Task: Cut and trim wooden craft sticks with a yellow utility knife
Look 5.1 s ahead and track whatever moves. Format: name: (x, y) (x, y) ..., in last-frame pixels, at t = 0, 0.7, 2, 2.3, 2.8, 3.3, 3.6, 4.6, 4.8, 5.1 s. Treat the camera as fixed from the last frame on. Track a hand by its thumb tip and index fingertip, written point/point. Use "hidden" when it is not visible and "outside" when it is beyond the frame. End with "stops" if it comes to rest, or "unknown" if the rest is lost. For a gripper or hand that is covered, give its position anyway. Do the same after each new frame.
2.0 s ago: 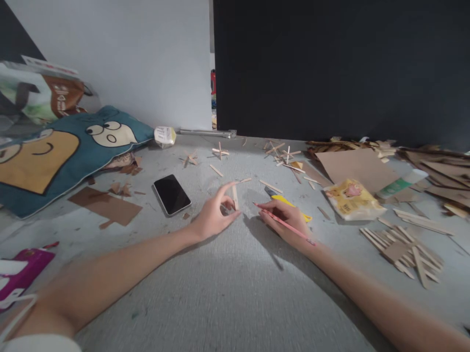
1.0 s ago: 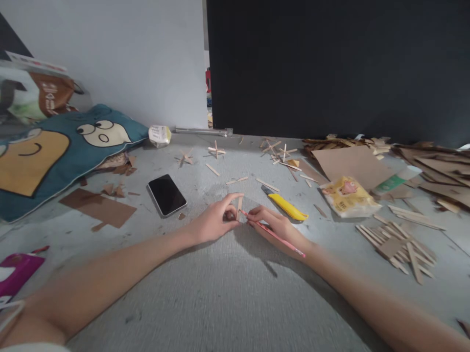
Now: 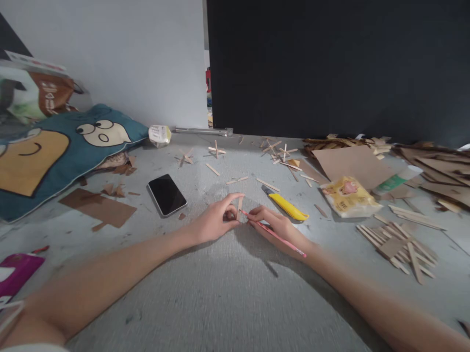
pink pencil: (273, 235) (275, 234) (274, 236) (273, 236) (273, 237) (257, 238) (259, 255) stops
yellow utility knife: (289, 206) (289, 206) (289, 206) (289, 206) (289, 206) (289, 206) (274, 197) (294, 203) (301, 206) (303, 205)
wooden craft stick: (239, 207) (239, 207) (239, 207) (238, 207) (238, 207) (224, 191) (223, 190) (244, 207) (252, 212) (259, 210)
left hand: (240, 224)/(246, 199) (241, 224)/(246, 199) (239, 224)/(245, 199) (239, 223)/(245, 199) (239, 223)/(244, 199) (234, 202)/(223, 181) (233, 202)/(222, 181) (242, 208)/(243, 206) (244, 205)/(244, 212) (249, 214)/(252, 204)
right hand: (254, 225)/(250, 226) (254, 225)/(252, 227) (253, 225)/(251, 228) (253, 226)/(249, 227) (253, 228)/(247, 226) (255, 223)/(237, 216) (275, 202)/(276, 200) (279, 194)/(275, 194) (294, 190)/(278, 196) (298, 190)/(279, 190)

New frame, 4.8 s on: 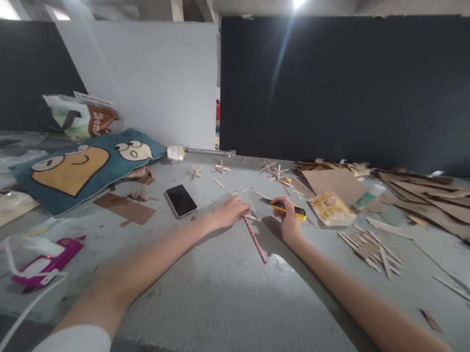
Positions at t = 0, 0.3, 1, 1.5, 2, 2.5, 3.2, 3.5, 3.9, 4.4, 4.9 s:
yellow utility knife: (289, 209) (292, 209) (302, 204) (282, 191) stops
left hand: (246, 211)/(246, 217) (250, 218)/(252, 211) (261, 231)/(265, 221) stops
right hand: (285, 198)/(274, 204) (288, 198)/(275, 199) (292, 189)/(293, 204) (268, 183)/(277, 199) stops

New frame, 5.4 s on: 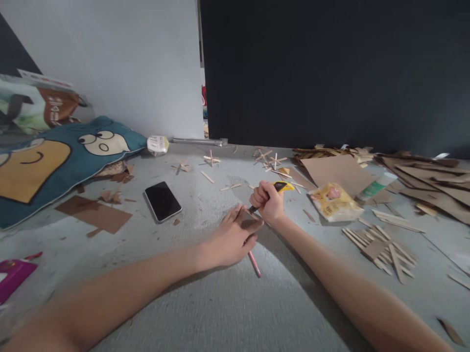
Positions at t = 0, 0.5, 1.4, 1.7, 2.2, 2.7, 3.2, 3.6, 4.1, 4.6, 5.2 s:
yellow utility knife: (275, 189) (276, 189) (276, 189) (276, 192) (276, 193) (275, 193) (277, 193) (273, 195) (276, 193) (272, 196) (273, 199)
left hand: (254, 237)/(262, 223) (254, 237)/(263, 223) (254, 237)/(264, 224) (254, 237)/(263, 224) (252, 236)/(264, 224) (225, 211)/(232, 206) (224, 210)/(228, 204) (225, 211)/(229, 204) stops
right hand: (259, 181)/(269, 199) (261, 180)/(270, 198) (259, 181)/(270, 199) (256, 183)/(267, 202) (256, 183)/(265, 203) (257, 184)/(267, 203) (255, 183)/(266, 201) (252, 185)/(262, 205) (254, 185)/(266, 203) (252, 187)/(265, 205) (251, 191)/(264, 209)

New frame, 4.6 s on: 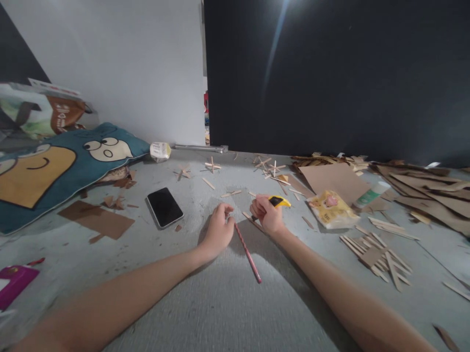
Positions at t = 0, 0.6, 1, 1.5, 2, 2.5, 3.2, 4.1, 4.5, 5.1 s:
yellow utility knife: (273, 203) (273, 206) (274, 204) (280, 199) (281, 198) (282, 198) (274, 202) (269, 203) (279, 198) (274, 199)
right hand: (254, 194)/(266, 212) (252, 198)/(265, 216) (254, 197)/(267, 214) (259, 194)/(271, 209) (258, 193)/(271, 209) (262, 190)/(275, 206) (254, 196)/(268, 210) (248, 201)/(263, 214) (252, 196)/(266, 210) (255, 196)/(269, 209)

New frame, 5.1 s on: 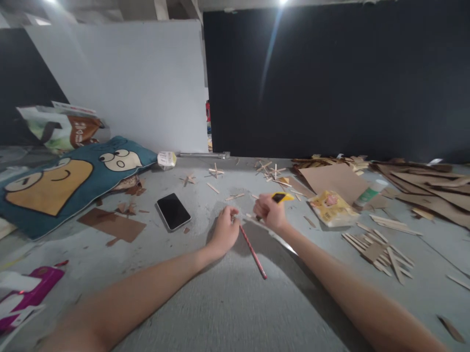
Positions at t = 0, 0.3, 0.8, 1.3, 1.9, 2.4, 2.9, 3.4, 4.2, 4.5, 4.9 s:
yellow utility knife: (276, 199) (272, 204) (272, 204) (279, 202) (283, 207) (270, 225) (273, 235) (275, 235) (276, 241) stops
wooden craft stick: (250, 217) (250, 217) (250, 217) (250, 217) (238, 219) (229, 208) (240, 208) (238, 208) stops
left hand: (234, 221)/(237, 215) (233, 221)/(237, 215) (234, 221)/(237, 215) (233, 220)/(236, 214) (239, 214)/(243, 207) (247, 219)/(243, 206) (250, 228)/(246, 207) (248, 228)/(247, 211) (247, 233)/(248, 216) (252, 232)/(247, 216) (251, 230)/(248, 218)
right hand: (257, 197)/(272, 208) (254, 202)/(268, 213) (252, 205)/(265, 216) (258, 201)/(270, 214) (273, 194)/(272, 210) (254, 216)/(246, 215) (257, 223)/(248, 217) (258, 221)/(247, 219) (259, 224)/(247, 221) stops

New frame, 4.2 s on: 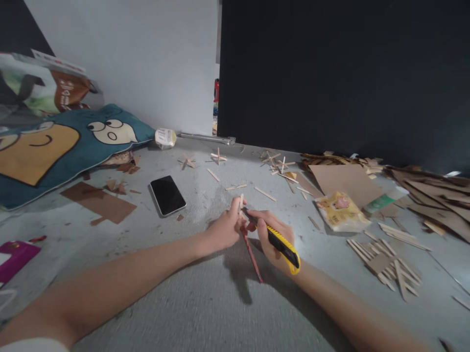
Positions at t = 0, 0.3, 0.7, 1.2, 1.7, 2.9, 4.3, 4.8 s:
yellow utility knife: (278, 242) (277, 240) (278, 243) (277, 243) (278, 241) (271, 235) (269, 233) (255, 234)
wooden craft stick: (241, 204) (239, 205) (240, 205) (239, 206) (240, 205) (240, 199) (239, 199) (234, 196)
left hand: (244, 227)/(247, 210) (249, 227)/(247, 210) (249, 225)/(248, 211) (249, 225)/(246, 211) (247, 228)/(247, 210) (244, 215)/(244, 205) (245, 210)/(244, 208) (238, 217)/(240, 201)
right hand: (260, 220)/(246, 216) (259, 221)/(246, 215) (260, 223)/(246, 217) (259, 223)/(245, 218) (260, 221)/(246, 217) (249, 218)/(240, 213) (248, 218)/(245, 209) (251, 222)/(236, 216)

